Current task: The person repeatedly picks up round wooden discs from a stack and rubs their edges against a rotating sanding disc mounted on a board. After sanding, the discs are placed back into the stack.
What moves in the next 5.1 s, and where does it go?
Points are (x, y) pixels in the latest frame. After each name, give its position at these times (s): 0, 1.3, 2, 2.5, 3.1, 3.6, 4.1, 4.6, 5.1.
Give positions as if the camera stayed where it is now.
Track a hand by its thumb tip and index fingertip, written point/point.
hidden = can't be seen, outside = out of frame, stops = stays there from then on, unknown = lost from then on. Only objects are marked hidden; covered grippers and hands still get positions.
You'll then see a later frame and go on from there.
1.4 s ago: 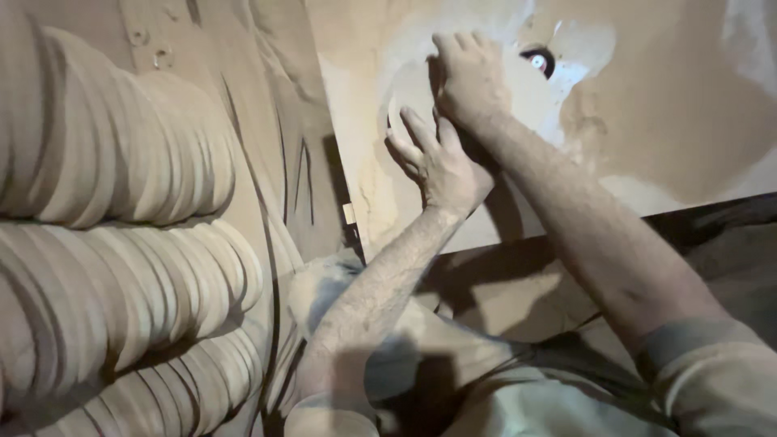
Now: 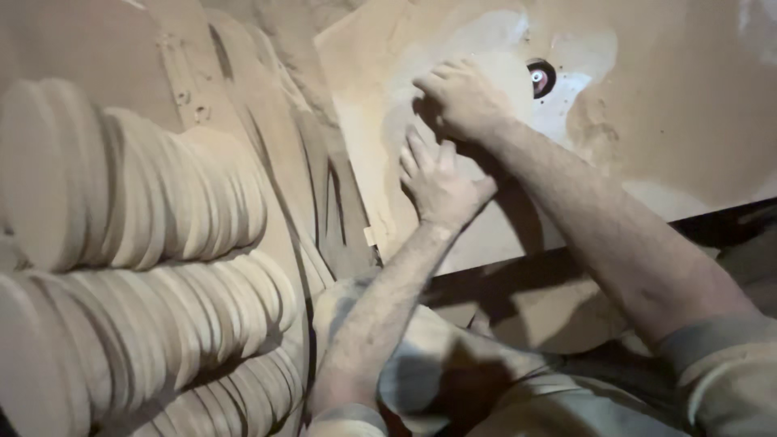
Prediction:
oval wooden disc: (474, 103) (464, 94) (461, 123) (464, 113) (464, 100) (467, 81) (465, 78) (467, 74) (448, 123)
left hand: (491, 180)/(445, 134) (473, 167)/(436, 100) (470, 196)/(439, 156) (428, 162)/(436, 70) (459, 152)/(425, 104) (495, 181)/(466, 133) (503, 184)/(487, 147) (488, 171)/(470, 136) (395, 177)/(371, 159)
right hand: (421, 108)/(417, 89) (438, 65)/(441, 61) (432, 98)/(433, 80) (425, 77)/(423, 67) (415, 69)/(417, 58) (424, 29)/(423, 18) (434, 41)/(442, 24) (420, 49)/(438, 15) (391, 143)/(382, 128)

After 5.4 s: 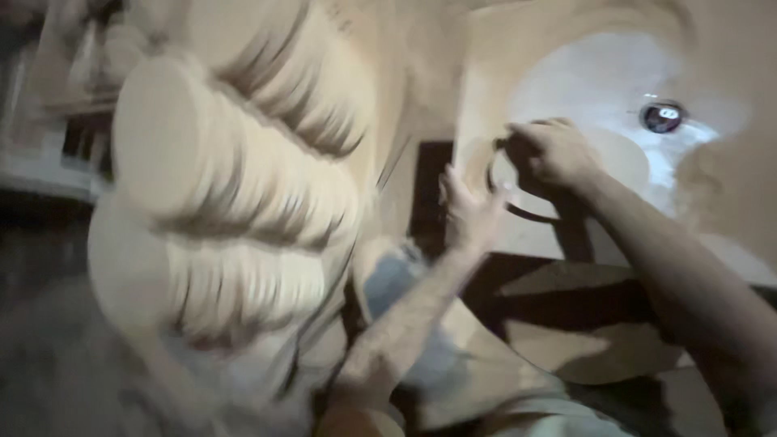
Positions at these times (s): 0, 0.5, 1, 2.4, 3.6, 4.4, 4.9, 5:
oval wooden disc: (568, 174) (496, 278) (143, 367) (126, 294) stops
oval wooden disc: hidden (201, 339) (201, 339) hidden (616, 320) (632, 277) (597, 248) (603, 231)
left hand: (507, 186)/(446, 164) (506, 317)/(494, 321) (156, 391)/(157, 385) (248, 289)/(241, 284) (527, 266)/(559, 224) (581, 274)/(557, 217) (561, 252)/(537, 221) (551, 245)/(512, 190)
right hand: (524, 152)/(510, 128) (482, 237)/(473, 224) (450, 367)/(432, 346) (526, 352)/(524, 325) (637, 362)/(679, 278) (653, 260)/(627, 231) (638, 242)/(630, 227) (636, 233)/(648, 217)

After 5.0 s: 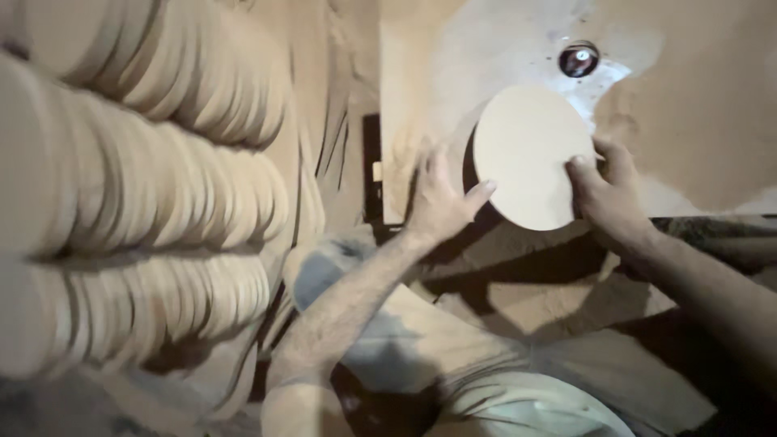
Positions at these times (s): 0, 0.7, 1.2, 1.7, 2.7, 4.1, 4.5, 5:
oval wooden disc: (534, 157) (564, 91) (559, 86) (557, 76) (561, 60) (554, 65) (554, 44) (547, 73)
left hand: (493, 187)/(447, 137) (504, 155)/(538, 64) (509, 151)/(539, 62) (506, 139)/(542, 52) (547, 131)/(530, 58) (536, 128)/(530, 49) (546, 96)/(526, 39) (549, 144)/(519, 75)
right hand: (575, 161)/(586, 144) (546, 177)/(595, 106) (553, 169)/(593, 95) (570, 151)/(570, 99) (575, 148)/(565, 104) (574, 124)/(564, 88) (575, 117)/(563, 78) (585, 162)/(560, 110)

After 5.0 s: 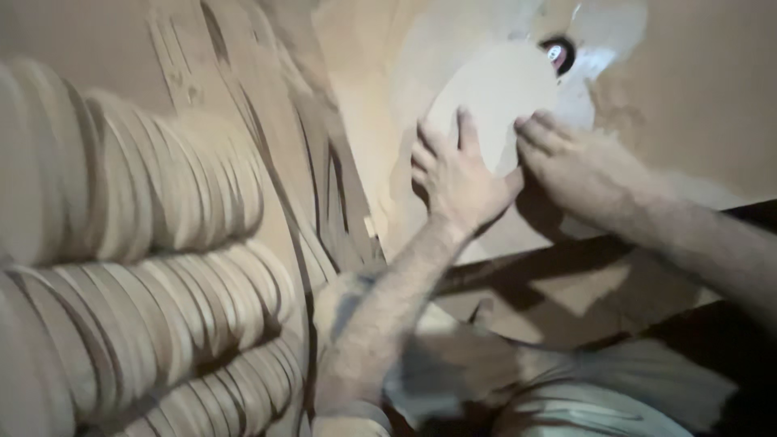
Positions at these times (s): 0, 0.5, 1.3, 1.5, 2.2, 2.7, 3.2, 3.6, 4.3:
oval wooden disc: (492, 112) (488, 109) (513, 108) (526, 98) (492, 109) (481, 118) (497, 94) (494, 104) (487, 97)
left hand: (521, 175)/(464, 110) (512, 193)/(476, 113) (528, 173)/(500, 104) (506, 192)/(509, 102) (506, 182)/(487, 114) (492, 155)/(477, 117) (465, 162)/(483, 69) (480, 160)/(470, 75) (483, 130)/(465, 74)
right hand: (567, 182)/(522, 134) (565, 185)/(529, 128) (549, 200)/(531, 144) (533, 198)/(556, 118) (544, 194)/(520, 147) (524, 203)/(496, 140) (532, 180)/(498, 119) (514, 162)/(497, 118) (516, 173)/(492, 115)

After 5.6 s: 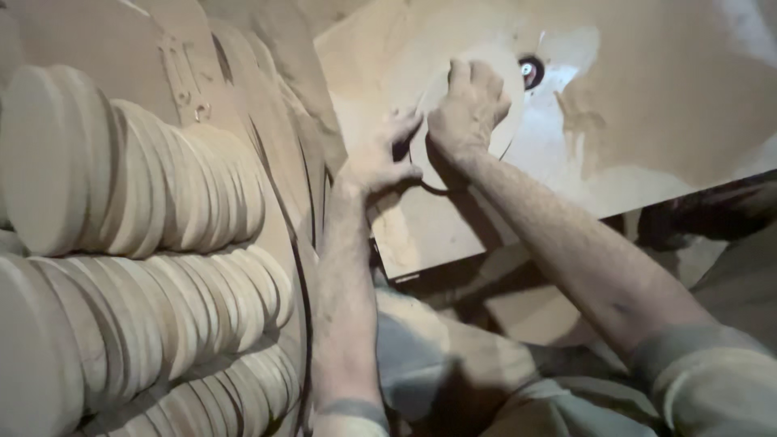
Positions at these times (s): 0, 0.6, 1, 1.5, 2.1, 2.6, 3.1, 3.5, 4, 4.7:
oval wooden disc: (467, 119) (471, 56) (463, 39) (461, 32) (467, 64) (471, 74) (474, 75) (471, 74) (472, 103) (463, 92)
left hand: (417, 176)/(417, 112) (472, 131)/(429, 77) (456, 93)/(442, 61) (434, 106)/(431, 85) (397, 60)/(392, 25) (436, 140)/(418, 107) (486, 190)/(479, 154) (489, 182)/(484, 164) (395, 70)/(390, 44) (434, 168)/(419, 136)
right hand: (447, 109)/(453, 65) (451, 36)/(451, 6) (428, 2)/outside outside (416, 65)/(402, 10) (422, 34)/outside (425, 26)/outside (423, 33)/(430, 30) (410, 78)/(394, 47) (406, 55)/(399, 14)

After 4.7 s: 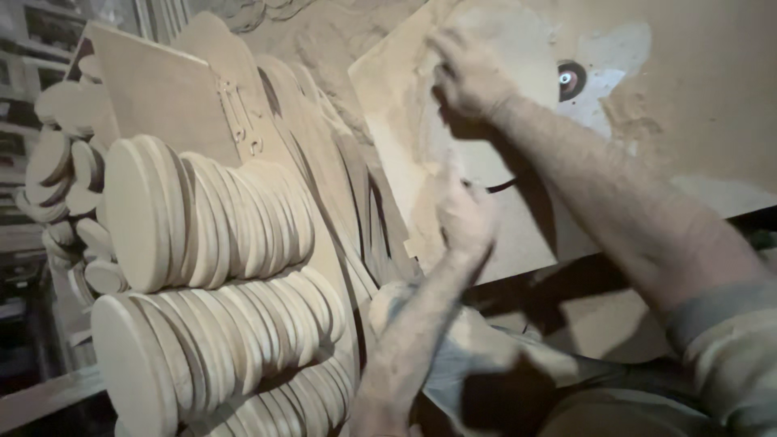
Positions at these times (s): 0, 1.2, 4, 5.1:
oval wooden disc: (498, 103) outside hidden outside
oval wooden disc: hidden outside outside (543, 224)
left hand: (472, 180)/(455, 149) outside outside (531, 294)/(529, 210)
right hand: (439, 73)/(429, 35) (555, 335)/(541, 317) (561, 424)/(533, 363) (586, 232)/(586, 204)

